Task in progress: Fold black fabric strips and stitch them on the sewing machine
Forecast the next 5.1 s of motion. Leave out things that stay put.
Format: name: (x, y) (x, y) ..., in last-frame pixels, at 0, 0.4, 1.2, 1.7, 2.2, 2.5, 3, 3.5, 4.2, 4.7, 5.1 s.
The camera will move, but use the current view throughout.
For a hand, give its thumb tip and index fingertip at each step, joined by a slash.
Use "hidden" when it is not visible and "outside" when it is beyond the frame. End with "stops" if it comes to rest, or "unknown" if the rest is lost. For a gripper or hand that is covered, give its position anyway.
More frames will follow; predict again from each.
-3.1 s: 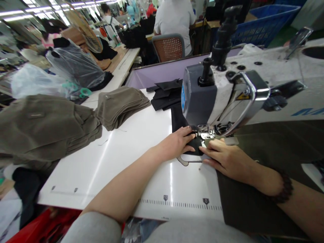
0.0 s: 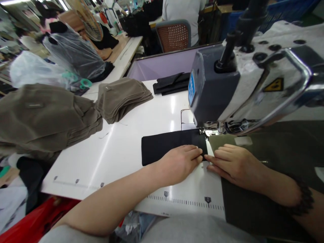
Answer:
folded black fabric strip: (173, 144) (173, 137) (170, 124) (168, 121) (178, 136) (180, 136) (189, 128) (188, 127) (188, 126) (189, 129) (189, 129)
left hand: (200, 165)/(202, 159) (196, 154)/(201, 149) (195, 136)/(197, 136) (182, 128)/(188, 123) (169, 136)/(164, 112) (187, 162)/(189, 151) (197, 153)/(199, 142) (197, 152)/(199, 141) (197, 154)/(198, 140) (194, 156)/(196, 152) (187, 155)/(192, 150)
right hand: (209, 166)/(207, 161) (208, 156)/(205, 149) (211, 153)/(207, 148) (211, 154)/(206, 148) (211, 154)/(207, 148) (211, 157)/(206, 153) (211, 155)/(206, 149) (211, 154)/(205, 147) (210, 156)/(205, 149) (219, 153)/(209, 154) (221, 156)/(211, 157)

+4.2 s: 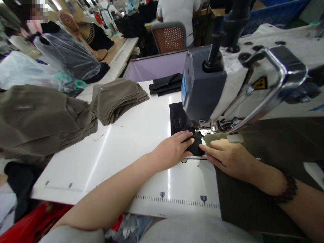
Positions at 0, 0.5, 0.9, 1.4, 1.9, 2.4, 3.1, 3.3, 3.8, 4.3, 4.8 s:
left hand: (193, 153)/(194, 140) (190, 155)/(192, 151) (183, 155)/(188, 150) (180, 151)/(189, 148) (184, 148)/(188, 143) (192, 153)/(196, 146) (194, 158)/(198, 151) (193, 158)/(197, 152) (193, 158)/(197, 152) (194, 160)/(197, 153) (192, 153)/(195, 146)
right hand: (205, 155)/(200, 148) (214, 152)/(204, 153) (216, 155)/(206, 156) (211, 168)/(197, 162) (203, 164)/(199, 155) (203, 163)/(205, 160) (206, 165)/(207, 161) (207, 165)/(205, 160) (212, 158)/(218, 161) (208, 164)/(203, 158) (205, 158)/(202, 150)

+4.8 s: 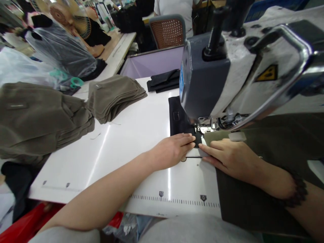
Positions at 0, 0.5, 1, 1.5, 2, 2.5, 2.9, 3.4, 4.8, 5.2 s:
folded black fabric strip: (182, 122) (179, 112) (178, 109) (176, 111) (166, 136) (167, 143) (168, 143) (169, 141) (165, 121) (165, 100)
olive fabric piece with black reverse: (266, 174) (266, 174) (266, 174) (266, 174) (266, 174) (266, 174) (266, 174) (266, 174) hidden (261, 196)
left hand: (191, 152)/(195, 144) (188, 140)/(193, 135) (187, 134)/(193, 132) (189, 138)/(193, 136) (197, 160)/(189, 150) (200, 165)/(195, 156) (196, 163)/(195, 159) (194, 161)/(197, 154) (184, 133)/(186, 130) (212, 190)/(221, 165)
right hand: (204, 157)/(201, 148) (202, 149)/(198, 137) (202, 149)/(198, 138) (201, 150)/(199, 138) (202, 149)/(199, 136) (204, 149)/(198, 139) (206, 164)/(202, 158) (204, 162)/(202, 156) unknown

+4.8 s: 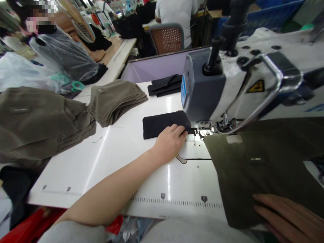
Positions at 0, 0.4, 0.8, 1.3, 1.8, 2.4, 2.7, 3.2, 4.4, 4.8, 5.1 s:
folded black fabric strip: (167, 124) (166, 104) stops
olive fabric piece with black reverse: hidden (260, 196) (200, 201) (190, 170) (186, 172) (180, 175) (180, 174) (179, 173) (179, 173) (183, 176) (184, 177)
left hand: (185, 136)/(187, 133) (213, 190)/(221, 166) (163, 204)/(174, 201) (152, 178)/(160, 167) (156, 176)/(156, 157) (150, 177)/(147, 159) (149, 179)/(155, 168) (149, 177)/(153, 167) (149, 176)/(153, 166) stops

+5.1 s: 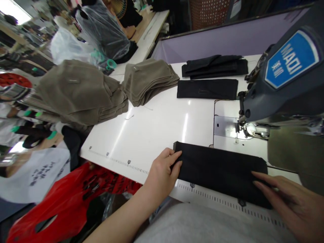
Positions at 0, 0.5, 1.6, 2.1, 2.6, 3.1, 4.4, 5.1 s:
olive fabric piece with black reverse: (219, 172) (218, 172) (217, 164) (226, 119) (227, 115) (228, 115) (227, 112) (225, 100)
left hand: (178, 161)/(185, 153) (188, 164)/(195, 157) (203, 173)/(210, 161) (226, 133)/(230, 122) (235, 142)/(234, 125) (236, 143)/(235, 125) (239, 142)/(233, 140) (236, 130)/(233, 130)
right hand: (261, 189)/(254, 175) (252, 184)/(234, 167) (225, 179)/(219, 157) (250, 158)/(241, 145) (249, 159)/(240, 144) (247, 157)/(239, 144) (247, 153)/(240, 142) (247, 149)/(240, 138)

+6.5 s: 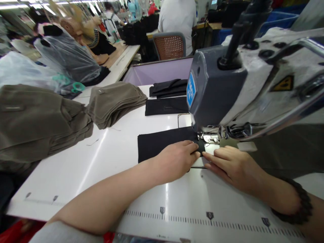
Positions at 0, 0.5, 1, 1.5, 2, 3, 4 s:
olive fabric piece with black reverse: (170, 142) (168, 133) (166, 130) (159, 112) (187, 164) (186, 135) (186, 130)
left hand: (197, 160)/(197, 158) (195, 147)/(196, 145) (193, 145)/(196, 139) (152, 117)/(160, 92) (183, 174)/(188, 159) (198, 157)/(196, 137) (197, 153)/(195, 134)
right hand: (207, 165)/(204, 157) (206, 158)/(202, 148) (206, 158)/(201, 149) (209, 157)/(203, 150) (211, 161)/(204, 154) (208, 166)/(202, 156) (206, 162)/(200, 151)

